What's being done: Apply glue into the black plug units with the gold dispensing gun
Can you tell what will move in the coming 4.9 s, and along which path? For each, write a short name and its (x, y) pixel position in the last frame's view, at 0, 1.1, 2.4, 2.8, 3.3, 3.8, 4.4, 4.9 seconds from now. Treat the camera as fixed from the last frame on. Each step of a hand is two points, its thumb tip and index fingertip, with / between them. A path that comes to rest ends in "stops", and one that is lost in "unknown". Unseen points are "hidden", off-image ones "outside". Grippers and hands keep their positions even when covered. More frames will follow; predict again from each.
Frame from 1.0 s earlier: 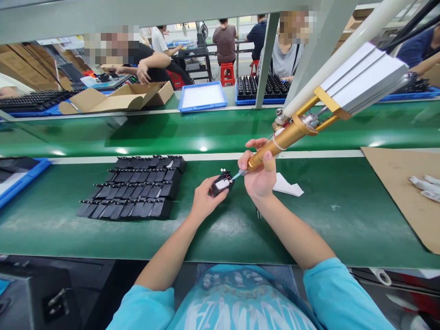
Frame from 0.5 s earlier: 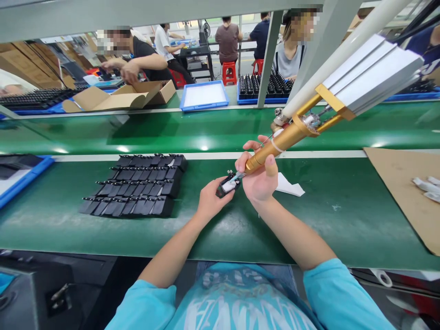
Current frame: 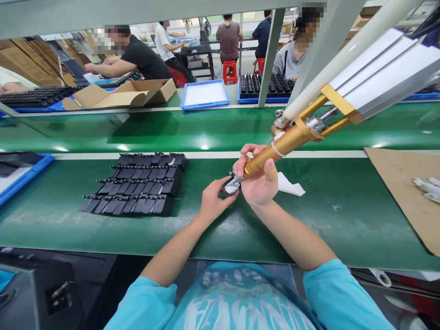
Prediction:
gold dispensing gun: (296, 137) (297, 131) (311, 129) (353, 136) (350, 125) stops
black plug unit: (232, 185) (224, 186) (227, 190) (233, 197) (231, 197) (237, 202) stops
black tweezers: (260, 211) (260, 211) (260, 211) (260, 211) (254, 193) (267, 191) (268, 201) (268, 203)
left hand: (235, 192)/(232, 178) (229, 194)/(229, 175) (233, 201)/(232, 183) (239, 204)/(237, 186) (239, 201)/(235, 186) (245, 209)/(242, 192) stops
right hand: (268, 159)/(255, 154) (281, 147)/(265, 137) (276, 143)/(281, 136) (299, 167)/(321, 153) (256, 201)/(261, 202) (261, 199)/(266, 193) (257, 206)/(257, 202) (256, 208)/(255, 203)

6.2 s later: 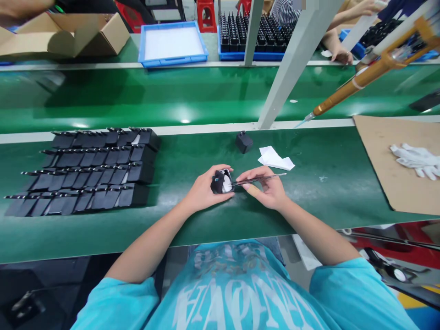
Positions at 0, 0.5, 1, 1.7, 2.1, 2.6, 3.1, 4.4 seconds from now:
black plug unit: (222, 182) (214, 179) (210, 174) (214, 178) (211, 177) (208, 179) (195, 189) outside
black tweezers: (258, 179) (259, 163) (246, 175) stops
left hand: (233, 194)/(230, 169) (220, 192)/(223, 170) (214, 170)/(216, 158) (218, 172)/(221, 168) (220, 177)/(218, 166) (203, 161)/(210, 147) (192, 168)/(206, 146) (6, 225)/outside
right hand: (246, 186)/(250, 178) (251, 173)/(249, 158) (242, 178)/(239, 163) (244, 174)/(241, 162) (245, 175)/(241, 163) (247, 172)/(242, 162) (248, 168)/(244, 165) (247, 155)/(253, 139)

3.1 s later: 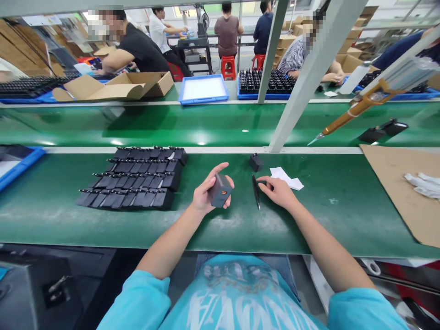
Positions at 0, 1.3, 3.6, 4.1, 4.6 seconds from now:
gold dispensing gun: (357, 109) (357, 109) (341, 138) (340, 141) (334, 141)
black plug unit: (220, 191) (72, 217) stops
left hand: (216, 176)/(227, 162) (82, 208)/(44, 191) unknown
right hand: (259, 184)/(256, 182) (259, 173)/(264, 159) (315, 142)/(317, 129) (315, 143)/(316, 131) (318, 142)/(318, 138)

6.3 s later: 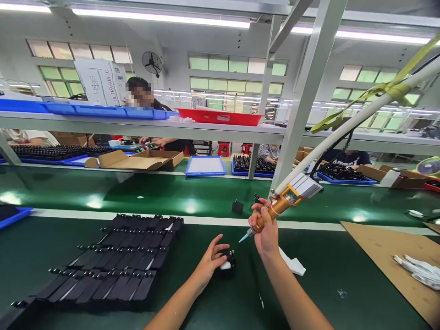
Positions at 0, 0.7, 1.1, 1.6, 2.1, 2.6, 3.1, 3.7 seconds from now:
gold dispensing gun: (278, 207) (283, 216) (283, 218) (288, 219) (289, 220) (288, 220) (289, 224) (288, 215)
black plug unit: (226, 261) (228, 266) (227, 259) (228, 259) (228, 260) (234, 263) (240, 267) (227, 257)
left hand: (227, 255)/(224, 235) (229, 281)/(231, 263) (231, 267)/(228, 254) (232, 266)/(229, 254) (233, 267)/(230, 252) (238, 272)/(234, 257) (244, 273)/(240, 256) (217, 244)/(212, 227)
right hand: (262, 206)/(262, 201) (265, 214)/(264, 209) (265, 214)/(264, 208) (273, 221)/(265, 215) (273, 224)/(266, 222) (272, 227)/(265, 216) (269, 232)/(264, 224) (278, 218)/(271, 205)

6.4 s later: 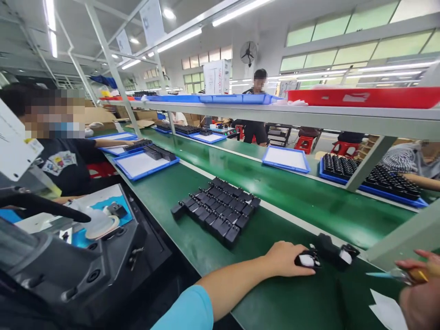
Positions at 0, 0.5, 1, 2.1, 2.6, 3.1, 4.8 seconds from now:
black tweezers: (342, 303) (342, 303) (342, 303) hidden (337, 299) (347, 281) (357, 299)
black plug unit: (307, 260) (312, 266) (305, 256) (312, 266) (326, 288) (317, 269) hidden
left hand: (318, 279)/(309, 253) (323, 285)/(316, 257) (313, 270)/(309, 247) (321, 273)/(320, 258) (332, 299)/(342, 286) (327, 278)/(325, 264) unknown

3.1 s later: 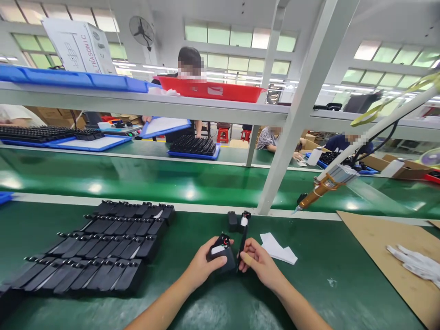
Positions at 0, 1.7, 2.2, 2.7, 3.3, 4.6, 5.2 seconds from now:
black tweezers: (242, 247) (246, 258) (248, 260) (250, 262) (267, 256) (261, 272) (262, 262)
black plug unit: (221, 255) hidden hidden (227, 261) (228, 261) (227, 261) (226, 257)
right hand: (242, 253)/(244, 254) (241, 265)/(235, 255) unknown

